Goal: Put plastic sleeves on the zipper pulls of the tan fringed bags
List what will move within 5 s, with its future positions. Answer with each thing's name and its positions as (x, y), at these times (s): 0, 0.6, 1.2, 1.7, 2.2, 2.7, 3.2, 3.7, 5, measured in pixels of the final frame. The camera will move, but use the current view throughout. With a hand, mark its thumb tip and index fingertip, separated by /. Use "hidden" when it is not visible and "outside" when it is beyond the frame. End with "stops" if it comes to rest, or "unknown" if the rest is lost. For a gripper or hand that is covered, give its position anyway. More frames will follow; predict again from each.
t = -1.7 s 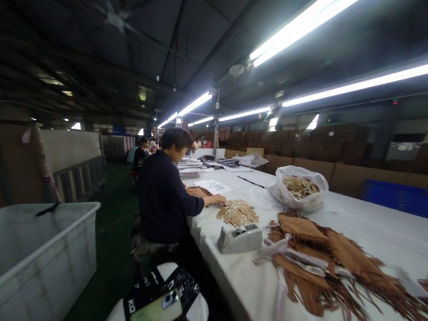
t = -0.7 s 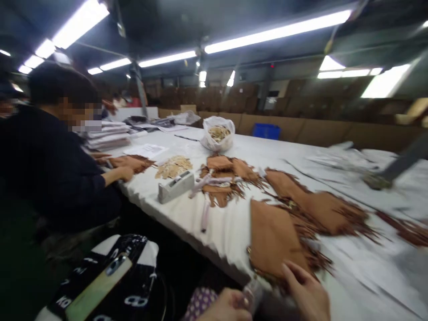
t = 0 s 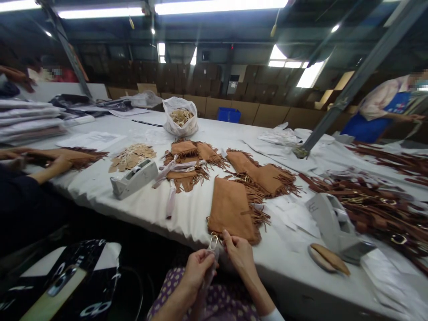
long plastic strap sleeve: (209, 267) (208, 265) (210, 257) (207, 271) (205, 277) (203, 281) (199, 276) (199, 280) (195, 290)
left hand: (217, 251)/(216, 258) (213, 245)/(213, 248) (214, 233)/(209, 231) (216, 238)/(213, 231) (217, 233)/(211, 230) (210, 225)/(205, 224) (205, 262)/(204, 271) (200, 263)/(194, 281) (204, 253)/(209, 264)
right hand: (225, 229)/(224, 247) (215, 230)/(213, 232) (218, 225)/(216, 226) (220, 246)/(221, 237) (217, 236)/(215, 237) (204, 264)/(202, 264) (207, 258)/(203, 263) (202, 258)/(202, 260) (207, 251)/(209, 259)

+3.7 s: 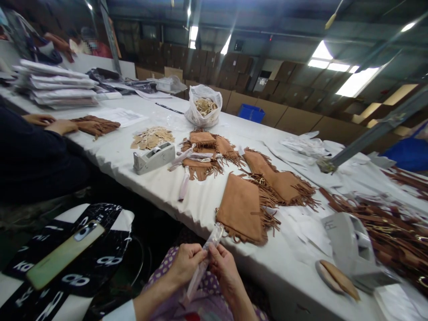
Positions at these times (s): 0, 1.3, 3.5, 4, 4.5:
left hand: (207, 249)/(199, 263) (214, 240)/(215, 251) unknown
right hand: (210, 244)/(208, 247) (216, 240)/(215, 247) (415, 276)/(398, 281) (411, 297)/(396, 299) (378, 305)/(365, 309)

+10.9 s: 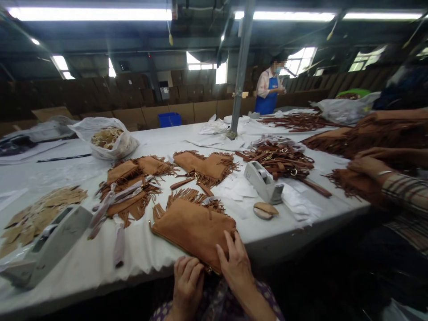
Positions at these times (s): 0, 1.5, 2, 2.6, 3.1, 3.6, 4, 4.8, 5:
tan fringed bag: (195, 229) hidden hidden (184, 228) (181, 228) stops
small plastic zipper-pull sleeve: hidden hidden hidden (229, 232) (215, 303) (210, 316) (210, 314) (202, 288) (201, 285)
right hand: (220, 245)/(226, 230) (241, 188)/(242, 183) unknown

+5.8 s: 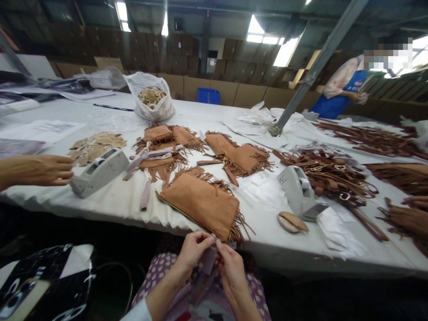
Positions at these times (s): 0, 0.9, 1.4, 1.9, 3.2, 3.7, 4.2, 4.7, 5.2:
small plastic zipper-pull sleeve: (209, 257) (205, 250) (205, 248) (206, 246) (203, 244) (203, 244) (205, 253) (205, 257) (203, 259)
left hand: (215, 236)/(213, 240) (209, 242)/(211, 250) (208, 241)/(205, 251) (207, 241)/(202, 244) (204, 244)/(206, 252) (207, 244)/(209, 251) (207, 255)/(215, 249) (205, 262)/(214, 260) (185, 251)/(188, 244)
right hand: (217, 240)/(213, 246) (210, 237)/(213, 250) (209, 236)/(214, 251) (207, 238)/(213, 253) (207, 236)/(211, 250) (207, 239)/(210, 250) stops

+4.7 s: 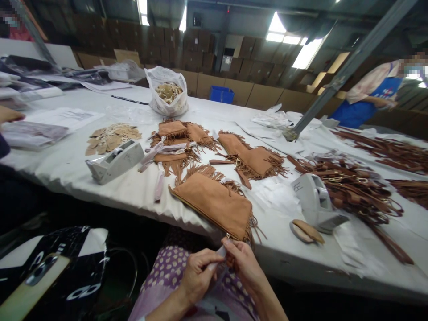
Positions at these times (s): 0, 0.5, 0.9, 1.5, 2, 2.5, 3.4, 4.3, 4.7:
left hand: (217, 261)/(226, 260) (198, 248)/(200, 241) (225, 246)/(221, 259) (223, 247)/(219, 259) (224, 249)/(219, 262) (223, 253)/(223, 262) (221, 254)/(214, 267) (221, 255)/(214, 267) (219, 249)/(215, 260)
right hand: (223, 237)/(226, 253) (224, 239)/(226, 251) (223, 242)/(221, 250) (263, 241)/(258, 252) (279, 246)/(275, 246) (223, 243)/(230, 241) (348, 207)/(343, 216) (343, 229)/(345, 235) unknown

